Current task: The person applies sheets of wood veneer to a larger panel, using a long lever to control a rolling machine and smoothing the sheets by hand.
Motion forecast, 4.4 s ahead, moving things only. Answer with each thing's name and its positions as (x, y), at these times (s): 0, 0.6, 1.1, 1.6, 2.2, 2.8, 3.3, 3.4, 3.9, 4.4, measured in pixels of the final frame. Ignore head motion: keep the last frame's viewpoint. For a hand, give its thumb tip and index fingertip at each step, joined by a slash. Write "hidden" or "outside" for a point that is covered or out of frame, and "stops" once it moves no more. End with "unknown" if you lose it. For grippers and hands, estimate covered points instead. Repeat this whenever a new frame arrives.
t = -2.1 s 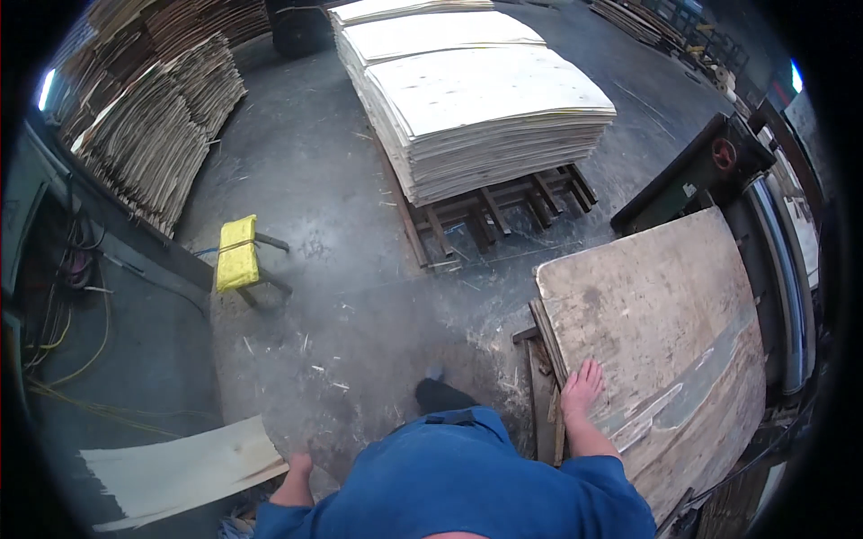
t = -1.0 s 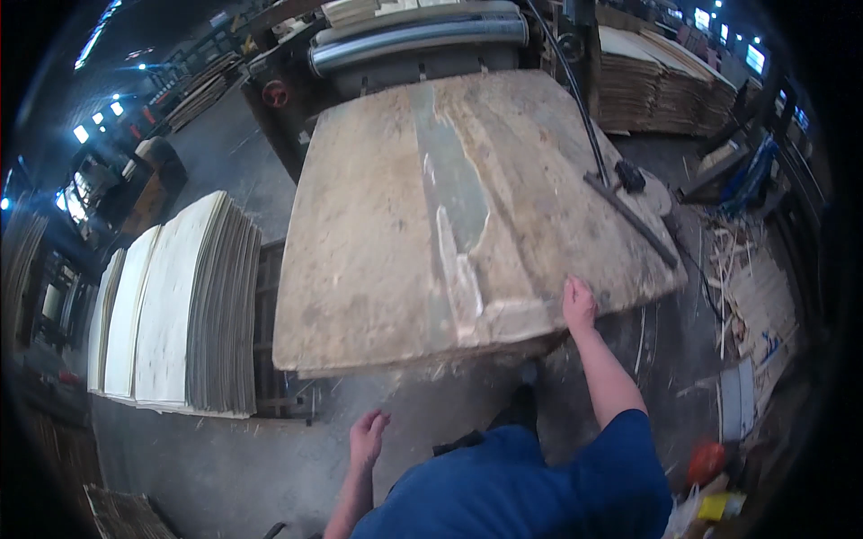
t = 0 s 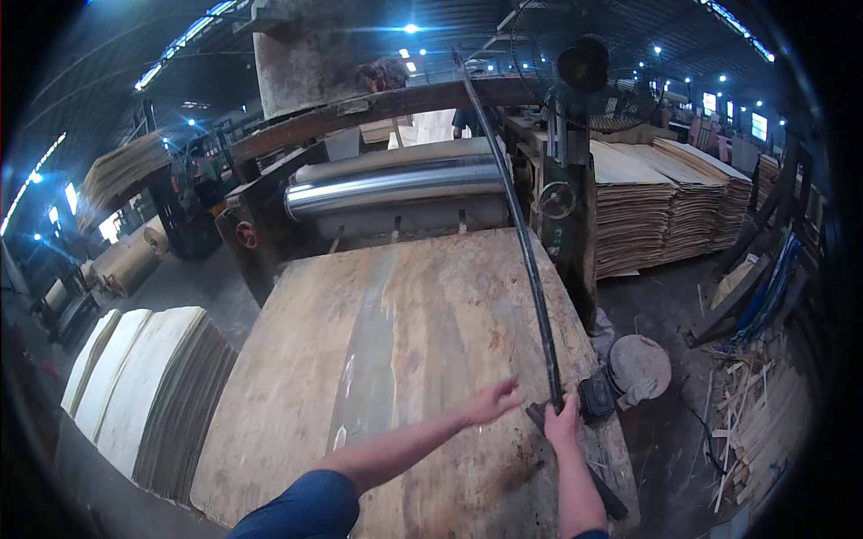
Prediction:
long black metal pole: (516, 216) (464, 224) (408, 242) (392, 225) (490, 238) (532, 244) (541, 369) stops
left hand: (522, 398)/(516, 381) (495, 256)/(486, 264) (432, 260)/(431, 264) (418, 230)/(415, 236) (476, 376)/(478, 353) (355, 509)/(351, 491) (361, 504)/(357, 487) stops
right hand: (550, 406)/(562, 399) (462, 448)/(473, 450) (447, 440)/(455, 438) (433, 423)/(441, 419) (500, 407)/(503, 405) (543, 374)/(555, 377) (531, 422)/(532, 401) (535, 417)/(534, 399) (484, 448)/(467, 450) (500, 494)/(485, 506)

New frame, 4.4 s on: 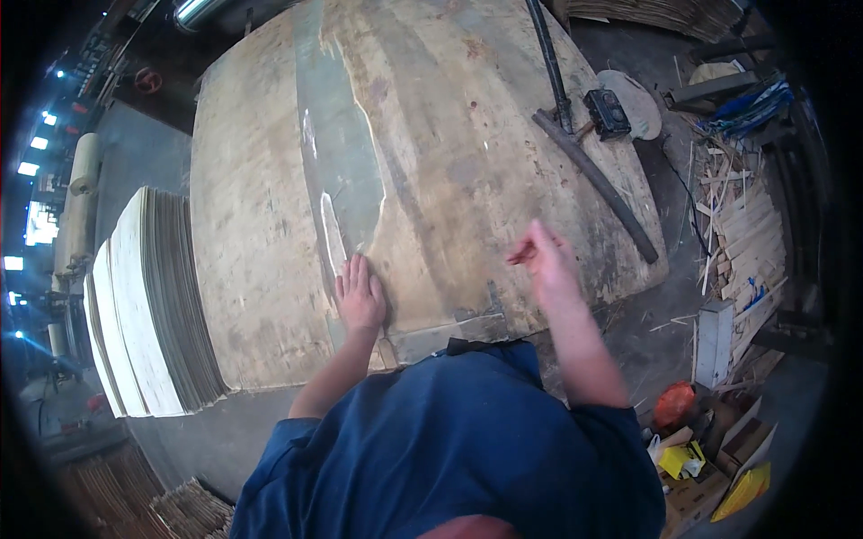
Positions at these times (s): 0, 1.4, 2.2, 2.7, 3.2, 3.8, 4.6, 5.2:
right hand: (538, 221)/(524, 239) (599, 187)/(612, 180) (545, 151)/(546, 134) (544, 152)/(550, 148) (543, 157)/(546, 160) (547, 151)/(554, 148) (552, 148)/(552, 147) (560, 156)/(561, 160)

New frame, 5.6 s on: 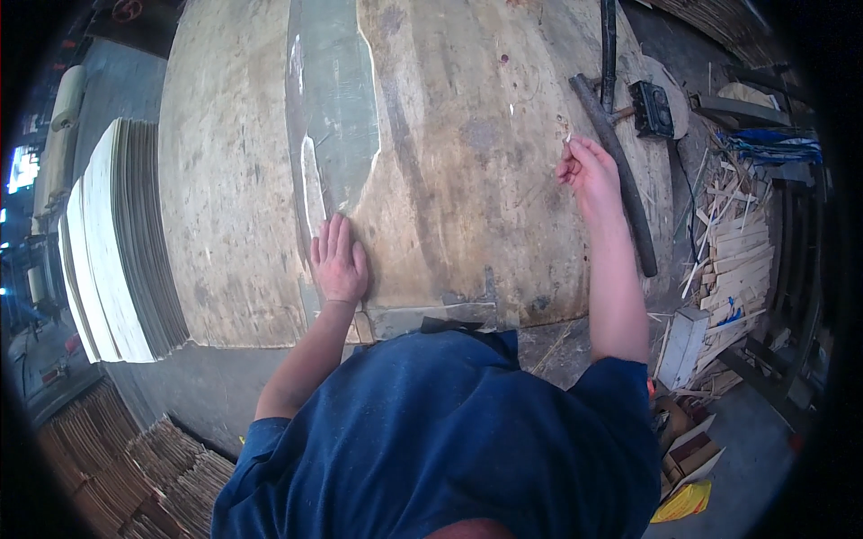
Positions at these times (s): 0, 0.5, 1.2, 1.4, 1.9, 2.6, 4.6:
small pale wood chip: (568, 139) (577, 184) hidden hidden hidden hidden hidden
right hand: (575, 143)/(568, 142) (590, 185)/(578, 186) (557, 229)/(545, 210) (565, 239)/(558, 218) (625, 274)/(627, 261) (503, 206)/(501, 184) (398, 130)/(402, 100)

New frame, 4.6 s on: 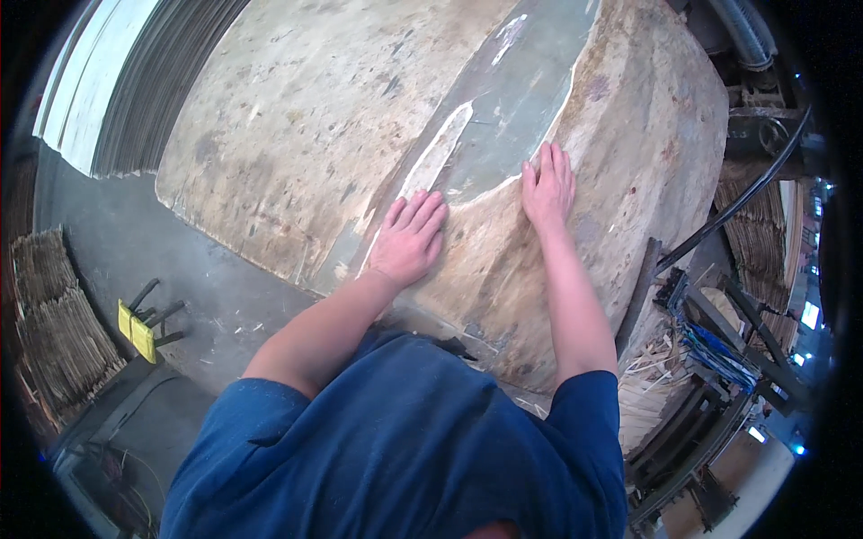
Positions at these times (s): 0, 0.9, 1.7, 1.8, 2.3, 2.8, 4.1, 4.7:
right hand: (527, 164)/(546, 144) (570, 95)/(593, 84) unknown

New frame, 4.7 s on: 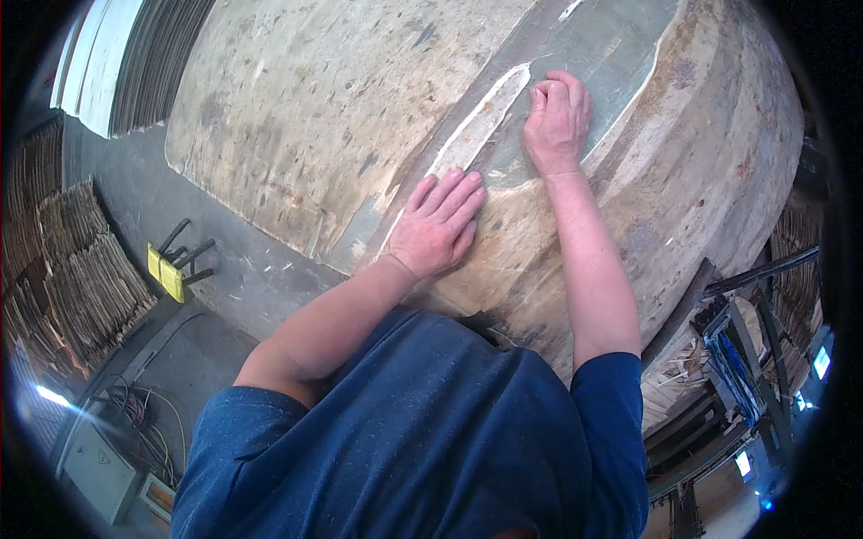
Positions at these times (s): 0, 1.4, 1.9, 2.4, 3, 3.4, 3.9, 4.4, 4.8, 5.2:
right hand: (534, 92)/(542, 88) (521, 105)/(524, 107) (514, 104)/(536, 76) (529, 96)/(535, 75) (662, 156)/(678, 150) (663, 164)/(679, 155) stops

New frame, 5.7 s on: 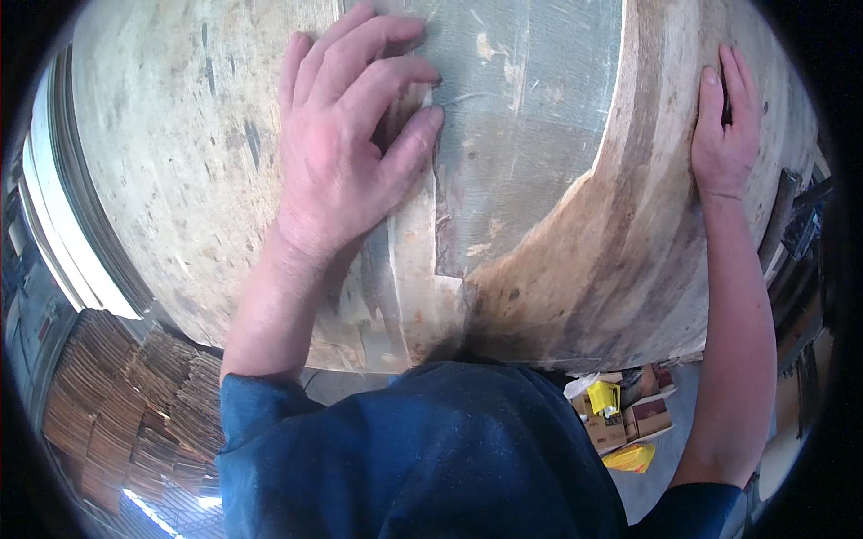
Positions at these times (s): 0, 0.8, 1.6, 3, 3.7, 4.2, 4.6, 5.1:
left hand: (408, 101)/(409, 65) (449, 270)/(420, 200) (454, 215)/(439, 130) (440, 276)/(445, 219) (446, 205)/(411, 132) (470, 8)/outside outside outside

